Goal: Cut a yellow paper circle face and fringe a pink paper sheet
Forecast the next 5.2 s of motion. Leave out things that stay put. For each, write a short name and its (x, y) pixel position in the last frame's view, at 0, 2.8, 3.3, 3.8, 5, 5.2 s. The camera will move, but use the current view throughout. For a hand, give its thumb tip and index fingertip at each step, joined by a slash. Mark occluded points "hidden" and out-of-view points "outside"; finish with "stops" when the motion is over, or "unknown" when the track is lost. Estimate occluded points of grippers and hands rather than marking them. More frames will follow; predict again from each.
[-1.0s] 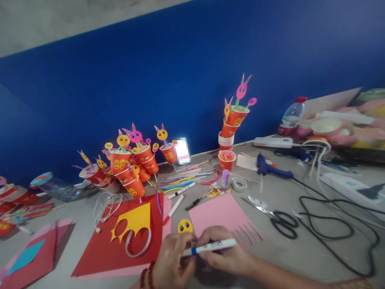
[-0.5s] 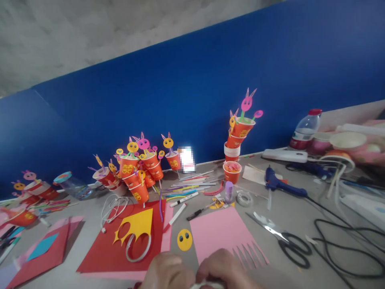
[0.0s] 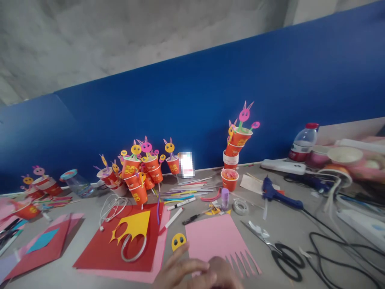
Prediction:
purple glue stick: (224, 198) (224, 198) (225, 199) (211, 187) (208, 188) (208, 188)
right hand: outside (211, 233)/(207, 234) (225, 204)/(227, 195) (210, 192)/(213, 192) (214, 213)/(211, 207) (210, 233)/(207, 234)

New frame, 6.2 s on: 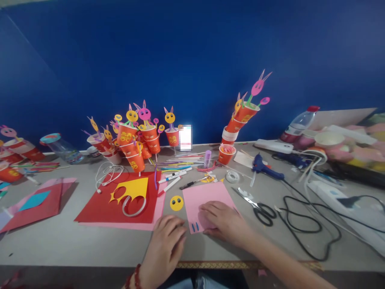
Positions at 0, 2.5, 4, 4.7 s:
fringed pink paper sheet: (208, 202) (172, 204) hidden (177, 203)
black-handled scissors: (256, 206) (195, 244) (198, 241) (198, 244)
left hand: (181, 237)/(190, 232) (173, 214)/(174, 211) unknown
right hand: (205, 230)/(198, 215) (206, 274)/(200, 265) (203, 265)/(203, 264) (205, 264)/(208, 266)

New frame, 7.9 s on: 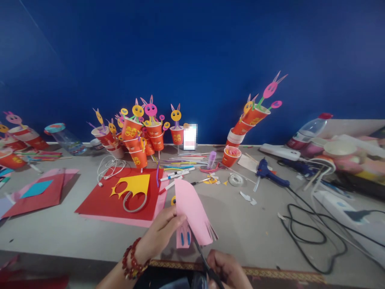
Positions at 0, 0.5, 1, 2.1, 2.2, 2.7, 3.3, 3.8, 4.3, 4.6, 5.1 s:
fringed pink paper sheet: (192, 211) (193, 211) (197, 208) (200, 212) stops
left hand: (184, 213)/(184, 224) (183, 212)/(184, 221) (182, 223)/(181, 232) (183, 225)/(178, 236) (184, 225)/(178, 236) (184, 224)/(178, 236) (184, 225)/(178, 236) (185, 226)/(178, 237) (186, 227)/(181, 238) (187, 227)/(182, 239) (189, 230)/(187, 241)

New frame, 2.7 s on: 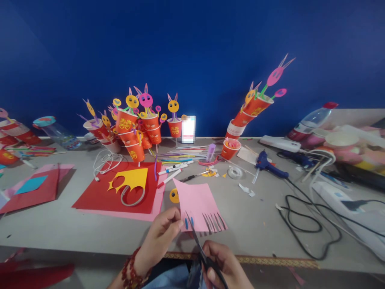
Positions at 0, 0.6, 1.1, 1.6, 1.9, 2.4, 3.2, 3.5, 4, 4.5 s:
left hand: (182, 218)/(176, 230) (182, 219)/(176, 230) (183, 220)/(177, 231) (185, 221)/(179, 232) (185, 221)/(181, 233) (187, 224)/(185, 235) (187, 224)/(185, 236) (189, 225)/(189, 237) (190, 226)/(190, 238) (188, 219)/(192, 220)

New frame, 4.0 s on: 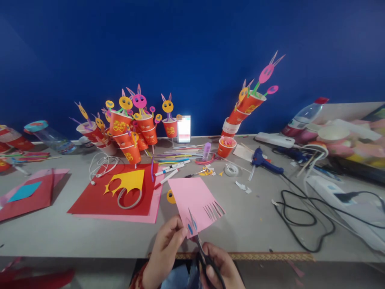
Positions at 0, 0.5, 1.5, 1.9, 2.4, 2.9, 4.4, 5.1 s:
fringed pink paper sheet: (195, 203) (195, 204) (195, 205) (194, 206) (193, 206) (192, 207) (191, 201) (189, 196)
black-handled scissors: (201, 249) (201, 252) (204, 253) (204, 254) (204, 254) (205, 257) (202, 249) (207, 234)
left hand: (186, 226)/(187, 238) (185, 219)/(189, 219) (186, 222)/(190, 228) (187, 223)/(190, 230) (187, 225)/(190, 232) (188, 225)/(190, 234) (186, 222)/(190, 221) (182, 213)/(185, 213)
right hand: (207, 268)/(203, 271) (208, 273)/(205, 273) (212, 272)/(205, 273) (213, 274)/(205, 274) (212, 275)/(205, 276) (212, 274)/(205, 275) (206, 260)/(200, 266) unknown

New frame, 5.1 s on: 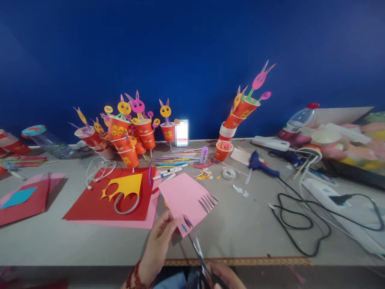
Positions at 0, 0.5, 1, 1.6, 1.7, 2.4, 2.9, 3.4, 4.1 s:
fringed pink paper sheet: (186, 200) (189, 203) (185, 207) (206, 206) (207, 202) stops
black-handled scissors: (205, 239) (208, 228) (200, 224) (226, 213) (225, 213) (202, 215) (207, 217) (198, 247) (198, 251)
small pink and blue paper ear: hidden (193, 229) (192, 235) (210, 227) (206, 225) (189, 226) (183, 226) (177, 223) (179, 225)
left hand: (179, 218)/(183, 218) (183, 223)/(186, 220) (184, 220)/(187, 217) (197, 216)/(195, 216) (191, 209)/(188, 206) (186, 228)/(186, 232) (186, 224)/(186, 231) (181, 222)/(178, 228) (184, 225)/(179, 229)

